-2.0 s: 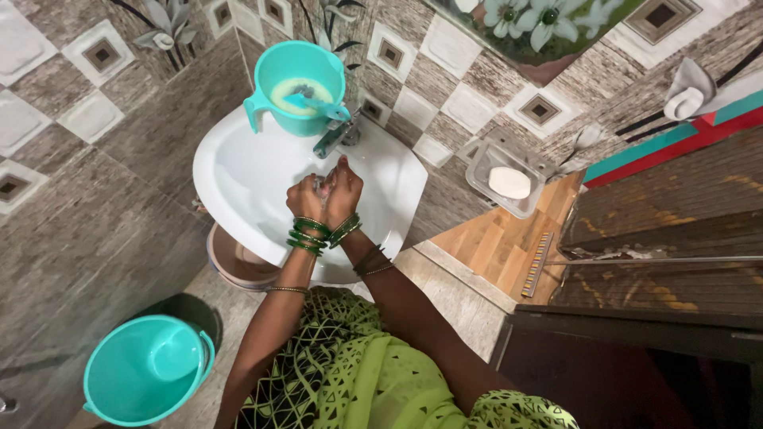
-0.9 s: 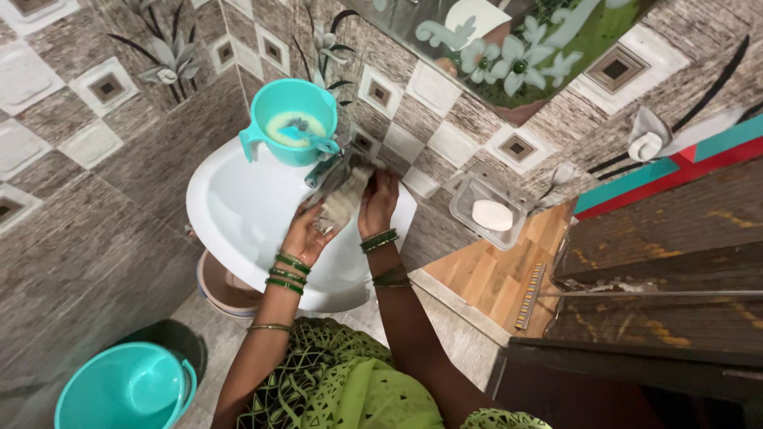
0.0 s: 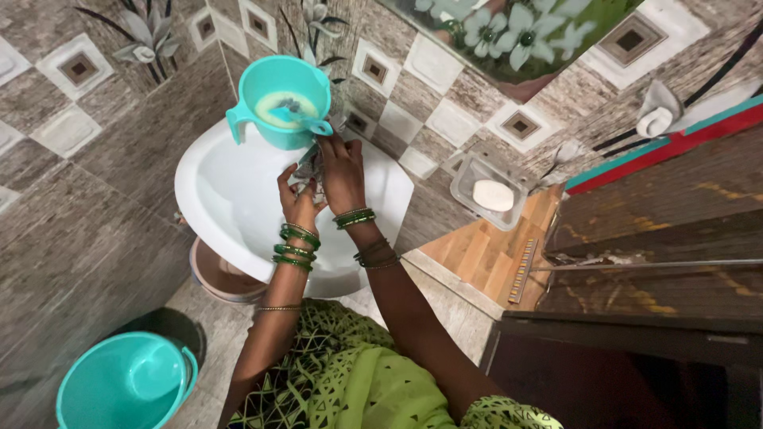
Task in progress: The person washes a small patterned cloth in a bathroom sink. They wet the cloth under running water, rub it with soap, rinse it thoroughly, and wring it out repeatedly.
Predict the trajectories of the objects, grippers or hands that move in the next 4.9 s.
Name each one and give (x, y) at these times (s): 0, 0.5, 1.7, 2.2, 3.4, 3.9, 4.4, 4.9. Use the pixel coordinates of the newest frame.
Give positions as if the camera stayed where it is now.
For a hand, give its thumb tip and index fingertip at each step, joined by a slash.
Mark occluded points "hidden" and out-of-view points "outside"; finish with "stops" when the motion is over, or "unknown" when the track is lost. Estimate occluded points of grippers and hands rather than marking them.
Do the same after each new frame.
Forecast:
small patterned cloth: (310, 174) (313, 194) (313, 181) (289, 178) (305, 199) (338, 182) (333, 166) (319, 184)
left hand: (313, 184)/(293, 163) (294, 190)/(285, 171) (305, 180)/(289, 175) (298, 182)/(280, 180) (310, 205)/(290, 188) (346, 210)/(329, 189) (337, 195)/(325, 186) (324, 208)/(308, 192)
right hand: (327, 161)/(320, 134) (338, 183)/(335, 165) (344, 147)/(351, 149) (311, 153)/(314, 143) (323, 194)/(326, 184) (346, 173)/(361, 160) (341, 169)/(339, 153) (329, 170)/(328, 159)

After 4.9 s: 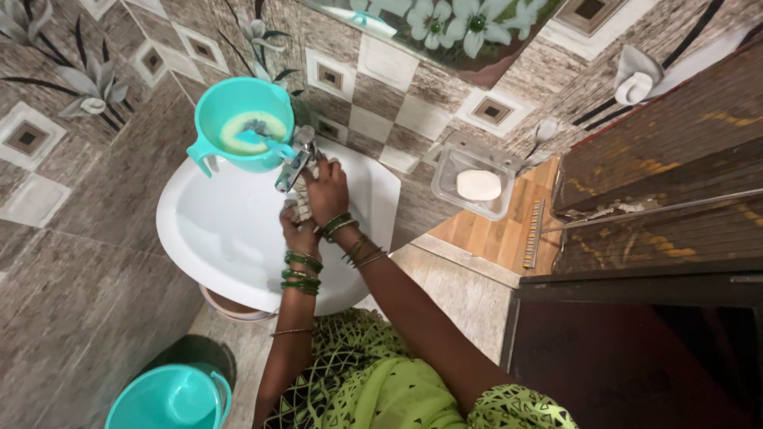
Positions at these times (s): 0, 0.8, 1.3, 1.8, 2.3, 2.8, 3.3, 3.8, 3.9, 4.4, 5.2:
small patterned cloth: (303, 197) (324, 185) (348, 239) (363, 173) (373, 166) (390, 217) (379, 245) (334, 267) (326, 269) (302, 291) (251, 277)
left hand: (315, 217)/(296, 204) (339, 221)/(326, 208) (347, 255)/(346, 237) (355, 180)/(349, 160) (363, 177)/(369, 161) (368, 238)/(382, 218) (353, 266)/(361, 249) (305, 291)/(308, 275) (300, 296)/(300, 278) (305, 321)/(291, 307) (254, 277)/(229, 270)
right hand: (309, 183)/(305, 171) (329, 196)/(331, 162) (355, 242)/(352, 227) (365, 180)/(394, 164) (371, 176)/(394, 162) (382, 226)/(415, 206) (375, 248)/(407, 235) (339, 266)/(372, 261) (327, 276)/(362, 259) (327, 318)/(310, 267) (272, 302)/(250, 273)

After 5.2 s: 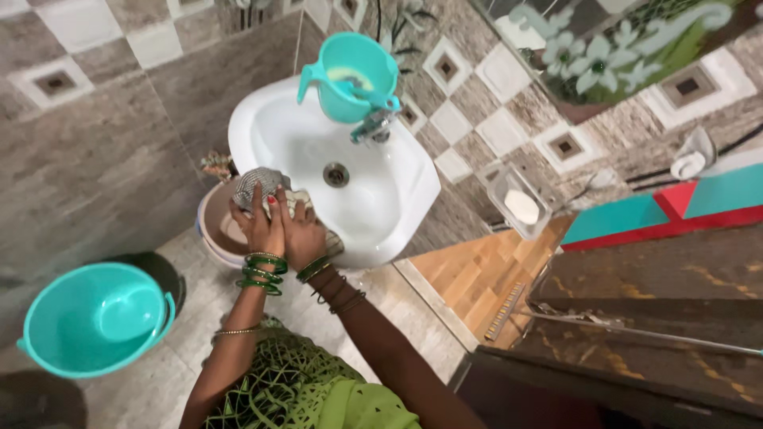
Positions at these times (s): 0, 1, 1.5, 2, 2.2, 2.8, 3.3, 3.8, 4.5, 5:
small patterned cloth: (277, 198) (270, 113) (258, 118) (262, 174) (279, 200) (352, 234) (342, 231) (308, 213) (266, 161) (270, 159)
left hand: (278, 200)/(258, 184) (271, 123)/(270, 98) (262, 132)/(248, 102) (280, 185)/(255, 164) (299, 206)/(270, 190) (364, 237)/(348, 233) (344, 239)/(335, 227) (303, 217)/(298, 205) (266, 167)/(265, 159) (266, 165)/(266, 162)
right hand: (281, 228)/(282, 190) (232, 155)/(256, 131) (232, 160)/(243, 131) (273, 220)/(273, 184) (298, 241)/(291, 207) (353, 264)/(353, 242) (338, 259)/(343, 241) (300, 249)/(307, 217) (245, 209)/(267, 171) (250, 199)/(267, 169)

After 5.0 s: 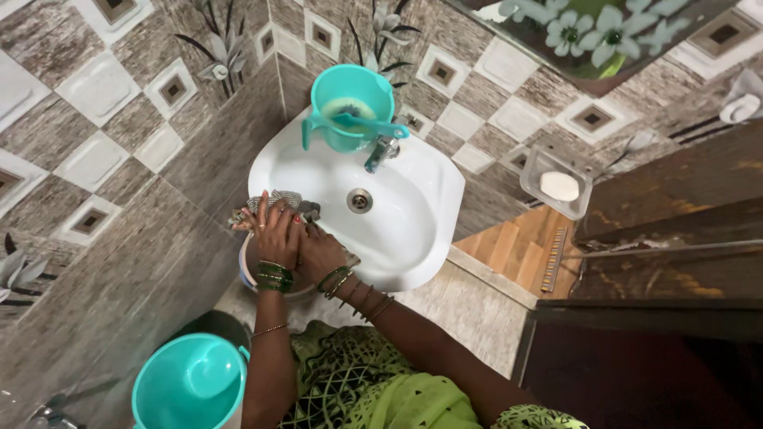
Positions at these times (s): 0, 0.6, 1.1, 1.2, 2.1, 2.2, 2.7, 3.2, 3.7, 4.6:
small patterned cloth: (298, 212) (325, 232) (386, 253) (393, 254) (427, 218) (422, 213) (407, 189) (413, 189) (428, 205) (421, 190)
left hand: (296, 220)/(295, 215) (324, 239)/(316, 234) (391, 257)/(376, 253) (400, 261)/(382, 255) (452, 249)/(412, 224) (446, 245)/(408, 222) (447, 232)/(408, 213) (445, 232)/(415, 210) (435, 257)/(417, 229) (435, 232)/(419, 211)
right hand: (293, 256)/(298, 223) (329, 274)/(328, 236) (394, 282)/(387, 257) (402, 285)/(394, 262) (425, 216)/(422, 192) (421, 210)/(421, 183) (409, 195)/(409, 161) (420, 190)/(416, 174) (427, 213)/(440, 187) (428, 194)/(443, 164)

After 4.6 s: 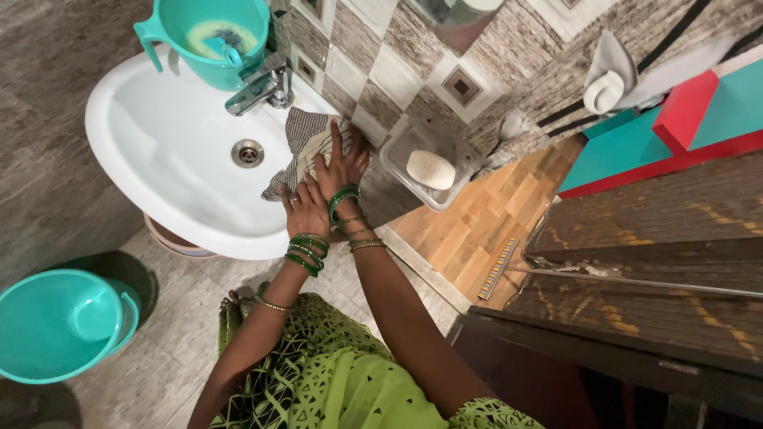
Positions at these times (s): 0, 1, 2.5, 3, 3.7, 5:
small patterned cloth: (308, 149) (276, 200) (312, 163) (289, 193) (232, 200) (197, 169)
left hand: (319, 199)/(303, 172) (263, 250)/(262, 215) (329, 202)/(315, 177) (310, 243)/(297, 212) (206, 214)/(216, 200) (189, 207)/(174, 142)
right hand: (318, 155)/(335, 123) (294, 204)/(316, 183) (330, 159)/(345, 130) (313, 188)/(314, 183) (212, 210)/(227, 199) (245, 126)/(221, 129)

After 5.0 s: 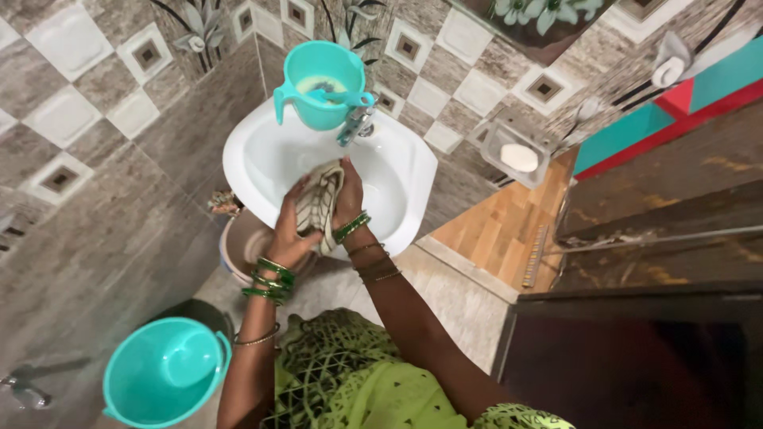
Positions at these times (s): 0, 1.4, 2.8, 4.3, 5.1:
small patterned cloth: (318, 203) (333, 183) (320, 178) stops
left hand: (320, 235)/(303, 182) (314, 167)/(331, 167) (310, 164)/(316, 159) (318, 163)/(330, 162) (308, 160)/(321, 157)
right hand: (347, 160)/(330, 166) (374, 118)/(367, 120) (336, 169)/(327, 156) (332, 165)/(337, 159) (343, 151)/(342, 141)

